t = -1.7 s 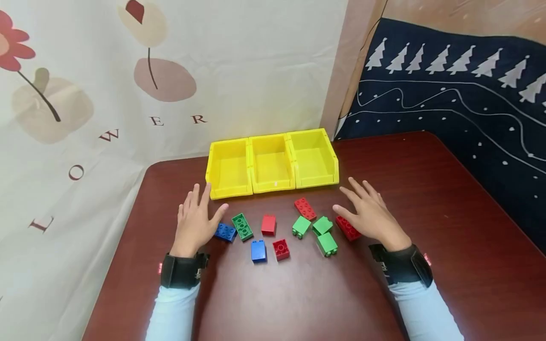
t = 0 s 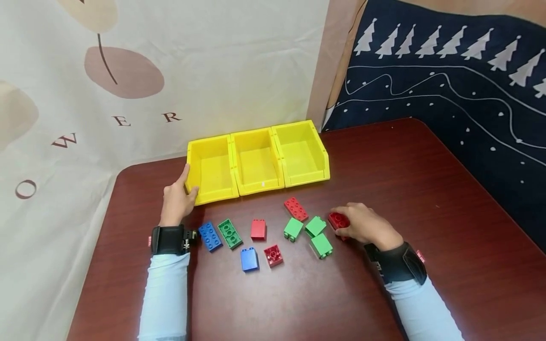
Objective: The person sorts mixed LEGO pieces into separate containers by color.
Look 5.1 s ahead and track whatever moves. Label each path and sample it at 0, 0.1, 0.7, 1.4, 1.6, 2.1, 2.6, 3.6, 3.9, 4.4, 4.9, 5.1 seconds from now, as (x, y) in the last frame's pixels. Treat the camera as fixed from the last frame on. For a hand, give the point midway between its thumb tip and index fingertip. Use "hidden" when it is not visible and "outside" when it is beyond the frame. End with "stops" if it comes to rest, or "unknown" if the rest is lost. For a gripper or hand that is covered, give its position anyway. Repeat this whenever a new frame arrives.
long red brick: (339, 223) (339, 218) (300, 153) (286, 151) stops
long red brick: (296, 208) (296, 208) (296, 208) (296, 208) (296, 208) (296, 208) (296, 208) (292, 208) (291, 208) (290, 208) (294, 161) (291, 145)
right hand: (336, 224) (335, 219) (301, 151) (288, 150) (288, 150) (288, 151) (291, 154) (295, 216) (295, 216) (295, 212) (300, 166) (297, 149)

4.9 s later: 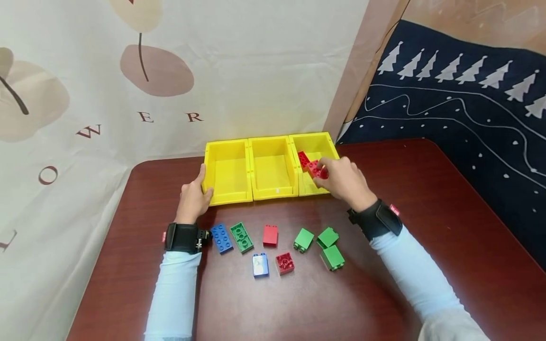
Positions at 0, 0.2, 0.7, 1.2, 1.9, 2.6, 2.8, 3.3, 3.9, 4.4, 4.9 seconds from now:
long red brick: (316, 170) (314, 154) (304, 148) (305, 152) (317, 158) stops
square red brick: (285, 263) (285, 263) (285, 263) (285, 263) (285, 263) (285, 263) (285, 263) (284, 263) (290, 233) (319, 150) (306, 145)
right hand: (317, 175) (316, 159) (306, 151) (308, 157) (305, 147) (284, 229) (285, 259) (285, 270) (294, 242) (316, 156) (306, 147)

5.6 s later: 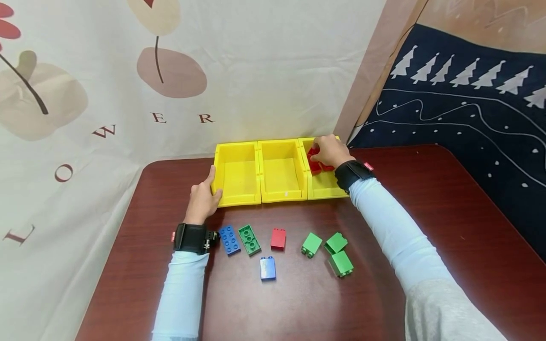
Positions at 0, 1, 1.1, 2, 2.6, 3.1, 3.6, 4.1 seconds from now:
square red brick: (278, 239) (278, 239) (278, 240) (281, 232) (331, 154) (327, 154) stops
right hand: (314, 154) (278, 237) (276, 243) (280, 234) (330, 157) (328, 156) (329, 157) (321, 179)

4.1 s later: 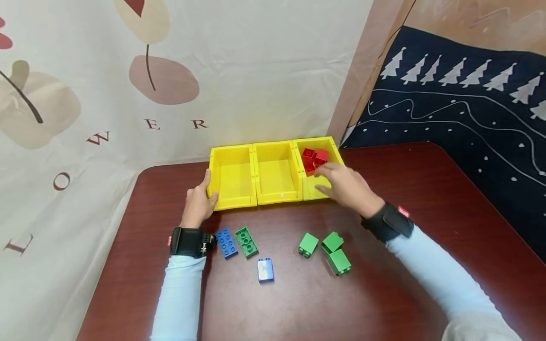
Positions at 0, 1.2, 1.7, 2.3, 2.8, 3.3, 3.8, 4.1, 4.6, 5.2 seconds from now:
square light green brick: (332, 242) (330, 241) (310, 201) (268, 168) (266, 176) stops
right hand: (318, 184) (330, 244) (308, 204) (270, 168) (268, 170) (267, 172) (273, 166) (289, 203) (309, 248) (309, 247)

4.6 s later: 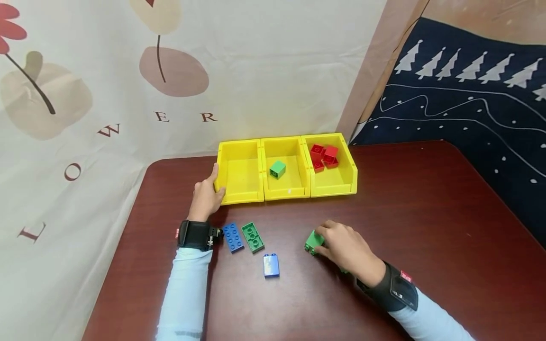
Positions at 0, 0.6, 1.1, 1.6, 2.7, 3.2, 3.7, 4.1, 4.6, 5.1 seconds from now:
square light green brick: (314, 242) (312, 238) (294, 181) (273, 156) (273, 163) stops
square light green brick: (344, 261) (344, 261) (344, 261) (344, 261) (344, 261) (344, 261) (344, 261) (342, 260) (328, 227) (283, 171)
right hand: (317, 246) (317, 246) (298, 185) (280, 158) (279, 163) (298, 187) (339, 265) (339, 267) (325, 230) (280, 175)

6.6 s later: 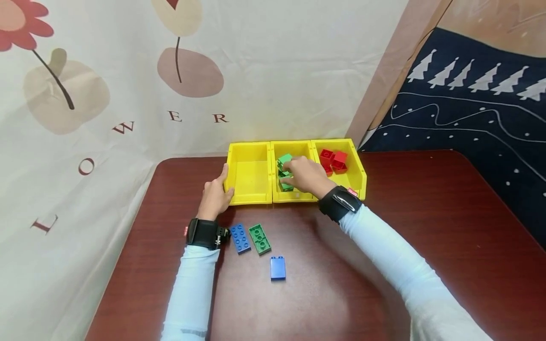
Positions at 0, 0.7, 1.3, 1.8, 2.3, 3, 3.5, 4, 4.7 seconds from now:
long dark green brick: (260, 239) (259, 237) (258, 233) (282, 184) (285, 172) (286, 174) stops
left hand: (229, 174) (230, 175) (230, 174) (230, 174) (230, 175) (230, 175) (229, 175) (230, 176) (240, 217)
right hand: (283, 179) (259, 245) (257, 243) (281, 193) (286, 178) (286, 178) (345, 164) (365, 183) (365, 181)

